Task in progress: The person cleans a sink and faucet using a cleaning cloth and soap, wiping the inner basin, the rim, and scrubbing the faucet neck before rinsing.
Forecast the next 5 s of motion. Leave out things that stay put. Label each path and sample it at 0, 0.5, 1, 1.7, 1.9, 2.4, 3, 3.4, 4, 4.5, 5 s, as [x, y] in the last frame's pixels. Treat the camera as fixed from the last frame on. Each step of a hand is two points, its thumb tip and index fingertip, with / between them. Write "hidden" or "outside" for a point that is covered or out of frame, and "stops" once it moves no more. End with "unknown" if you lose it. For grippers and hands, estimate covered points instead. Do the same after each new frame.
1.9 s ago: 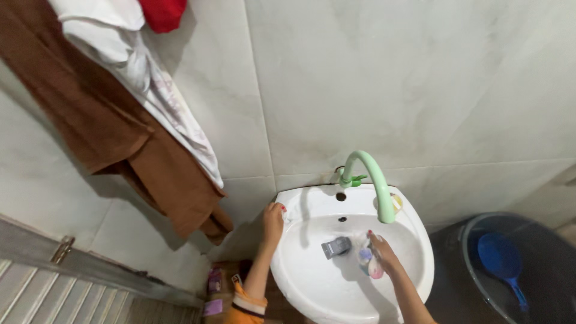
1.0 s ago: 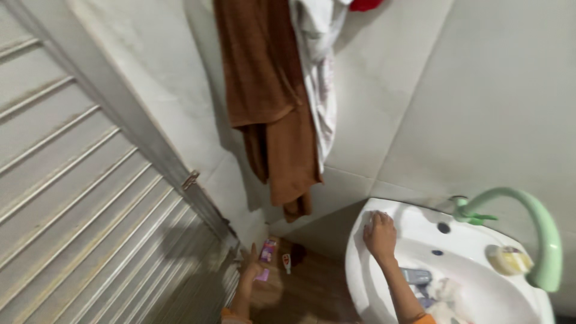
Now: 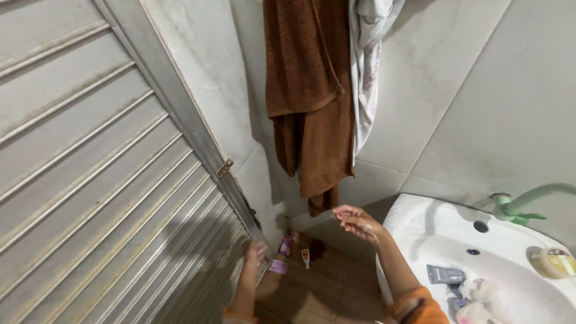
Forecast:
white and pink cleaning cloth: [480, 303] [480, 303] [480, 303] [480, 303] [480, 303] [480, 303] [480, 303] [480, 303] [459, 307] [408, 223] [408, 228]
left hand: [257, 231]/[263, 230] [266, 228]/[274, 226] [320, 217]/[327, 219] [352, 234]/[346, 216] [338, 231]/[324, 219] [306, 204]/[333, 215] [298, 213]/[312, 218] [312, 217]/[323, 222] [360, 225]/[363, 222] [397, 251]/[387, 223] [391, 251]/[375, 221]
right hand: [338, 220]/[333, 216] [355, 210]/[359, 208] [387, 223]/[391, 222] [407, 225]/[403, 224] [394, 226]/[393, 224] [337, 228]/[338, 224] [364, 239]/[368, 223] [375, 263]/[372, 241] outside/[462, 311] [397, 230]/[412, 217] [410, 243]/[419, 233]

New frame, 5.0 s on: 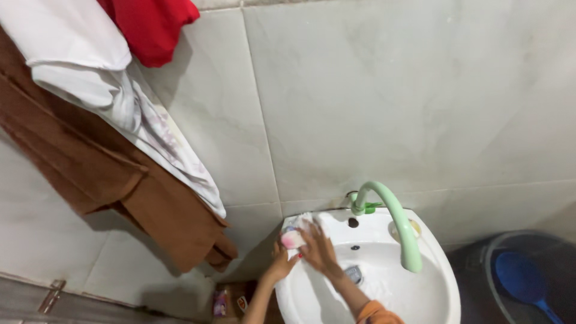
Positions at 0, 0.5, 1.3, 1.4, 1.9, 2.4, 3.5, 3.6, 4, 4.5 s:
white and pink cleaning cloth: [299, 233] [310, 276] [428, 281] [440, 266] [421, 228] [415, 224] [455, 273] [440, 247] [442, 269] [443, 276]
round yellow soap container: [410, 229] [410, 229] [410, 238] [398, 237] [313, 227] [313, 223] [312, 229] stops
left hand: [301, 254]/[279, 231] [289, 266]/[277, 237] [409, 251]/[407, 224] [396, 248]/[395, 222] [320, 237]/[315, 218] [319, 237]/[313, 217] [398, 267]/[409, 225] [398, 269]/[414, 227] [403, 268]/[417, 225] [407, 270]/[417, 223]
right hand: [313, 239]/[318, 224] [313, 298]/[312, 274] [405, 302]/[411, 281] [410, 279]/[419, 266] [394, 227]/[398, 222] [386, 230]/[390, 225] [440, 270]/[452, 269] [428, 246]/[431, 258] [433, 255]/[425, 270] [437, 274]/[440, 283]

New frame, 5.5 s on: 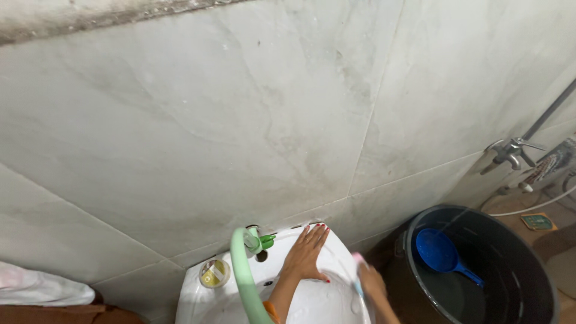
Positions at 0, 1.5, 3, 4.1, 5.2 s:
white and pink cleaning cloth: [358, 268] [349, 235] [352, 251] [383, 307] hidden
left hand: [327, 282]/[327, 228] [329, 280]/[326, 225] [331, 280]/[329, 225] [330, 282]/[323, 238] [331, 323]/[316, 293]
right hand: [362, 262]/[359, 274] [326, 235]/[332, 231] [347, 250]/[338, 256] [352, 297]/[364, 282] [351, 318]/[355, 312]

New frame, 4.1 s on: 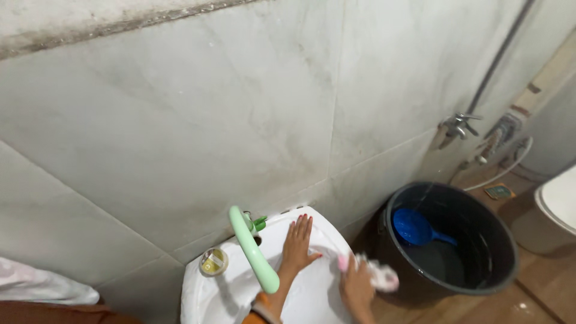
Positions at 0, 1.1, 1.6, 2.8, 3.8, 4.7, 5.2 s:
white and pink cleaning cloth: [371, 272] hidden [372, 290] [356, 294] [369, 291] [377, 306] outside
left hand: [321, 257]/[310, 217] [326, 296]/[311, 272] outside/[326, 320] [344, 306]/[342, 289] [367, 289]/[355, 261] outside/[358, 297] outside
right hand: [342, 268]/[351, 253] [344, 286]/[348, 284] [342, 294]/[370, 283] [346, 302]/[362, 282] [366, 261]/[350, 260] [373, 303]/[355, 293] outside

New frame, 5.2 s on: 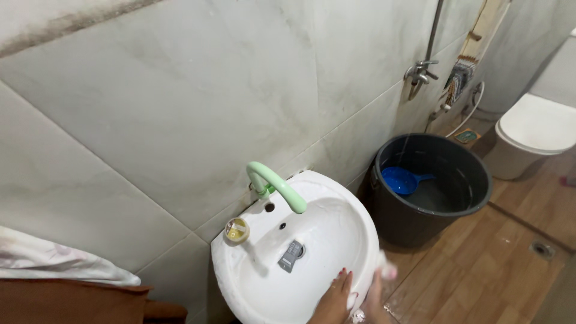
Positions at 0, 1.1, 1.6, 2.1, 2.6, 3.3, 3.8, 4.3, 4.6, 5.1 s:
white and pink cleaning cloth: [385, 270] [364, 300] [369, 267] [371, 241] [379, 279] [346, 321] [349, 323] [358, 298] [341, 284] [335, 275]
left hand: [353, 297]/[348, 272] [327, 303]/[321, 291] [335, 293]/[331, 276] [346, 277]/[338, 258] [340, 283]/[337, 265] [282, 314]/[272, 302] [285, 310]/[275, 308] [287, 308]/[280, 289] [295, 279]/[288, 254] [299, 261]/[299, 242]
right hand: [380, 267]/[363, 264] [353, 287]/[365, 275] [347, 280]/[349, 260] [361, 237]/[372, 216] [388, 261]/[363, 256] [356, 305]/[332, 289] [320, 307]/[321, 295] [355, 294]/[368, 284] [329, 285]/[333, 276] [325, 277]/[328, 270]

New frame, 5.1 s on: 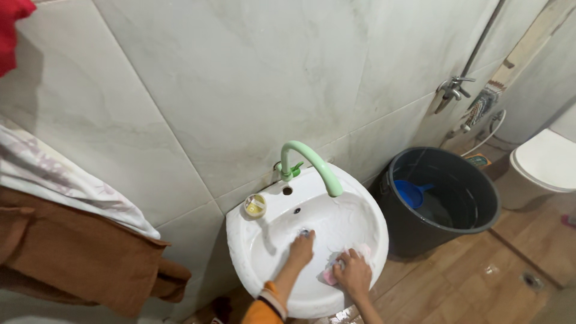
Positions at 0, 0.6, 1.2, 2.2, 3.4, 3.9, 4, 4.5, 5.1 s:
white and pink cleaning cloth: [347, 265] [347, 264] [351, 265] [224, 270] [227, 237] [250, 283] [236, 267] [260, 296] hidden
gray squeeze tube: [305, 234] [282, 202] [278, 189] [272, 186] stops
left hand: [309, 248]/[312, 231] [273, 194]/[273, 191] [265, 186]/[269, 179] [227, 272]/[229, 268] [255, 234]/[251, 233] [230, 266]/[263, 261] [220, 263]/[248, 253] [251, 285]/[268, 274] [266, 279]/[278, 266]
right hand: [337, 265]/[340, 260] [340, 265]/[342, 260] [342, 264]/[344, 261] [253, 261]/[244, 255] [261, 288]/[267, 252] [322, 280]/[324, 272] [328, 278]/[326, 268] [330, 278]/[330, 268] [329, 279]/[331, 266]

